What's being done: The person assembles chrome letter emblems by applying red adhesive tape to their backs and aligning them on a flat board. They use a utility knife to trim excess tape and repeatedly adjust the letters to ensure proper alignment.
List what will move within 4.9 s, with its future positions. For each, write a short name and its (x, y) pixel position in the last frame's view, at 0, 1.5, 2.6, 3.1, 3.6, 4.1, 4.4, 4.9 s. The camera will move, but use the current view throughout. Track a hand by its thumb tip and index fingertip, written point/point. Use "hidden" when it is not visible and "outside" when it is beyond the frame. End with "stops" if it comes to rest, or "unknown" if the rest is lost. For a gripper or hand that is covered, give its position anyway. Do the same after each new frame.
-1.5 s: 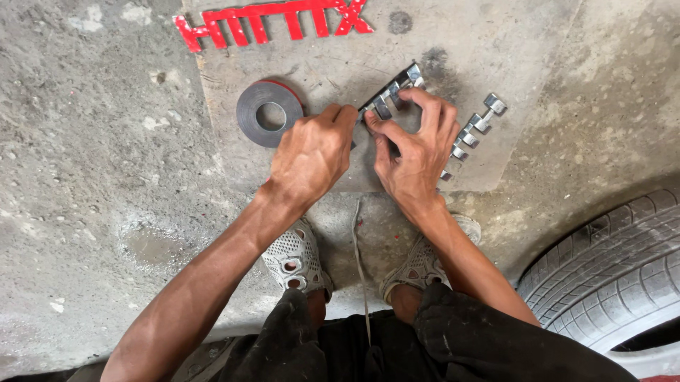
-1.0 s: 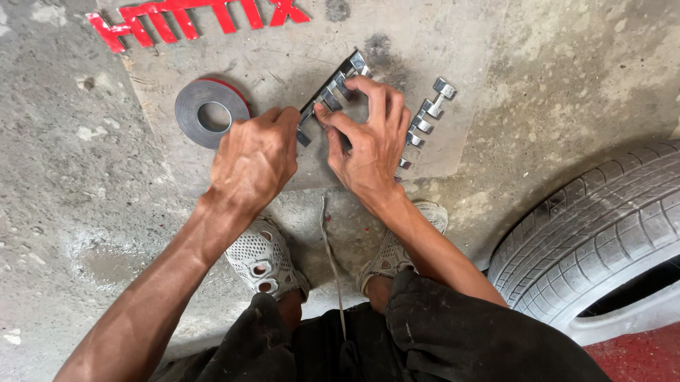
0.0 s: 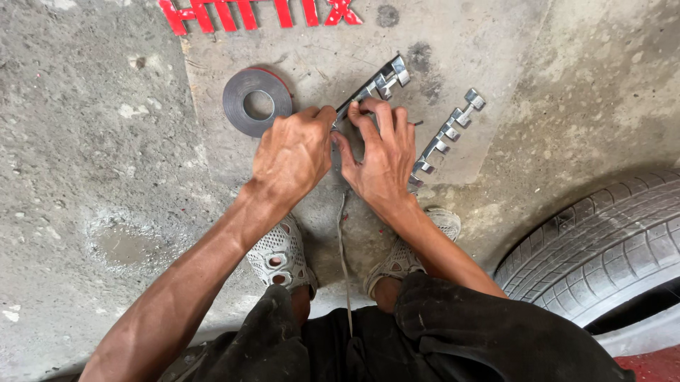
left hand: (325, 137)/(326, 123) (319, 132)/(315, 135) (311, 123)/(307, 126) (320, 133)/(315, 128) (319, 134)/(316, 127) (318, 136)/(318, 131) (308, 142)/(310, 135) (311, 142)/(306, 138)
right hand: (337, 139)/(351, 109) (333, 138)/(351, 109) (331, 137)/(348, 111) (334, 138)/(348, 111) (333, 138)/(347, 113) (333, 139)/(348, 111) (331, 138)/(350, 110) (320, 149)/(346, 107)

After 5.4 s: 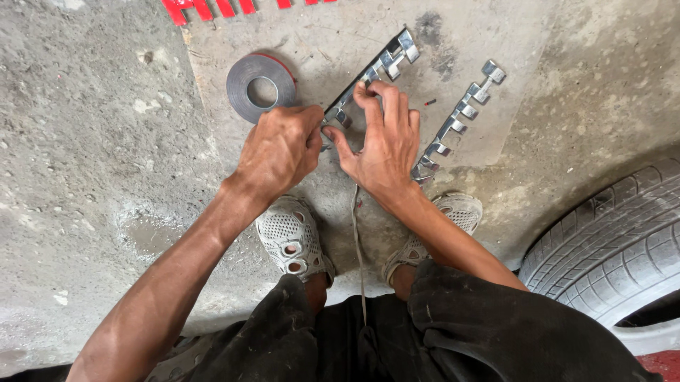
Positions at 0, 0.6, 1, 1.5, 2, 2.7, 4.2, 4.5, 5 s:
chrome letter emblem with red tape strip: (364, 84) (363, 84) (363, 86) (360, 86) (359, 86) (351, 94) (341, 93) stops
pink utility knife: hidden hidden hidden hidden hidden (248, 174) (263, 141) stops
left hand: (314, 133)/(310, 132) (306, 140)/(307, 135) (302, 142)/(302, 141) (298, 150)/(298, 146) (297, 152)/(299, 147) (262, 156)/(258, 154) (312, 141)/(317, 130) (313, 142)/(319, 134) (311, 143)/(321, 135)
right hand: (329, 133)/(356, 87) (328, 132)/(357, 87) (327, 132)/(357, 88) (328, 132)/(356, 89) (328, 129)/(358, 89) (305, 122)/(360, 65) (342, 143)/(348, 138) stops

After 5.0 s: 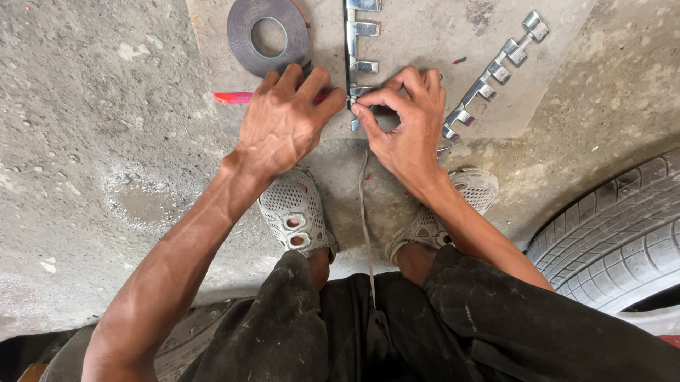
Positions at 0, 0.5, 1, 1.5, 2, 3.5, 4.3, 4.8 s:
pink utility knife: (268, 98) (268, 96) (273, 96) (255, 97) (265, 86) (257, 66) (260, 71) (273, 73)
left hand: (322, 105)/(333, 96) (325, 105)/(333, 97) (325, 108)/(322, 104) (321, 93)/(327, 90) (320, 103)/(329, 95) (319, 82)/(324, 76) (322, 88)/(325, 82) (329, 87)/(328, 80)
right hand: (353, 110)/(362, 105) (352, 110)/(361, 105) (355, 109)/(363, 102) (352, 105)/(361, 101) (351, 107)/(362, 103) (351, 103)/(354, 81) (350, 107)/(356, 91) (350, 105)/(355, 86)

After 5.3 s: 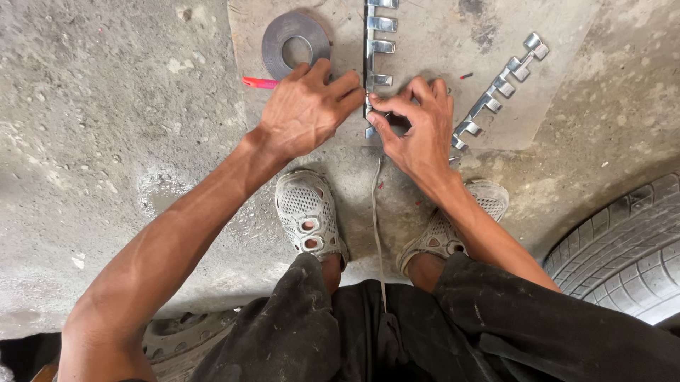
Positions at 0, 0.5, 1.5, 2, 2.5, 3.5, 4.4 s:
pink utility knife: (293, 88) (294, 89) (288, 75) (309, 112) (312, 114) (337, 134) (345, 133)
left hand: (344, 101)/(349, 96) (344, 103)/(349, 98) (338, 84)/(345, 78) (353, 90)/(348, 89) (355, 88)/(349, 90) (354, 87)/(350, 90) (362, 80)/(356, 89)
right hand: (365, 120)/(373, 103) (366, 120)/(374, 105) (371, 117)/(374, 85) (369, 119)/(374, 89) (368, 120)/(373, 88) (370, 117)/(376, 90) (370, 119)/(377, 98)

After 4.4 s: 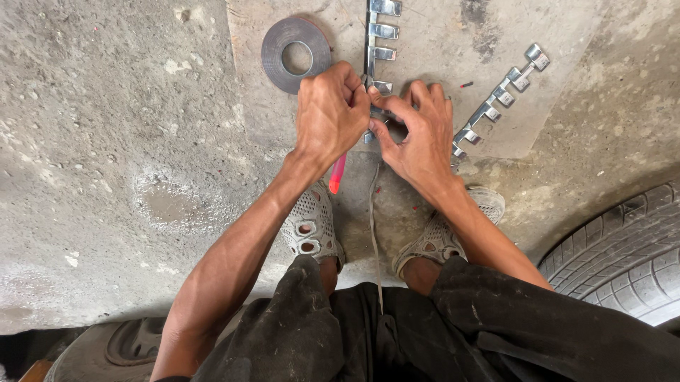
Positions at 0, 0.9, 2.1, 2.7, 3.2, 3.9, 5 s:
chrome letter emblem with red tape strip: (376, 67) (379, 49) (396, 93) (451, 165) (413, 147) (375, 122) (384, 118)
pink utility knife: (345, 140) (337, 146) (295, 126) (295, 126) (321, 98) (334, 113) (370, 106)
left hand: (363, 86)/(356, 95) (355, 89)/(352, 91) (394, 107)/(388, 97) (426, 179)/(430, 148) (334, 109)/(325, 88) (341, 110)/(341, 84) (374, 105)/(379, 72)
right hand: (370, 125)/(377, 105) (370, 122)/(376, 91) (406, 123)/(404, 111) (499, 106)/(502, 87) (424, 62)/(424, 31) (405, 62)/(414, 43) (400, 70)/(409, 68)

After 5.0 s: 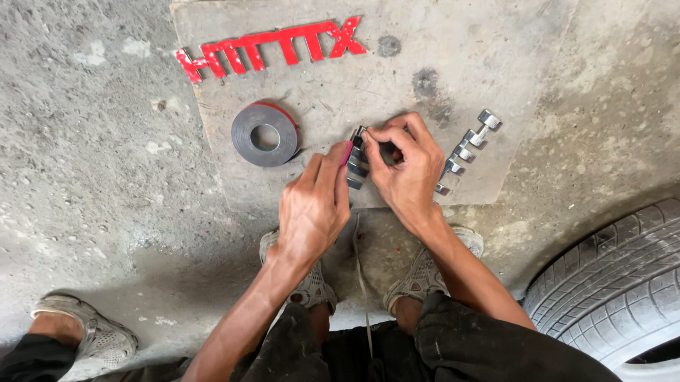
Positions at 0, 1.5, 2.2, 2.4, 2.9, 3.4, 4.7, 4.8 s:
chrome letter emblem with red tape strip: (355, 178) (360, 172) (361, 162) (362, 162) (348, 178) (350, 170) (431, 294) (420, 288)
pink utility knife: (340, 170) hidden hidden hidden (298, 173) (311, 161) hidden hidden
left hand: (342, 170)/(343, 142) (347, 172)/(352, 135) (345, 185)/(351, 144) (347, 183)/(352, 140) (303, 167)/(296, 155) (326, 208)/(308, 200) (302, 245)/(312, 228) (305, 263)/(314, 246)
right hand: (365, 134)/(373, 133) (364, 133)/(373, 134) (363, 131)/(374, 134) (363, 131)/(374, 132) (363, 155)/(381, 140) (348, 164)/(380, 136) (472, 307)/(363, 270) (454, 328)/(356, 296)

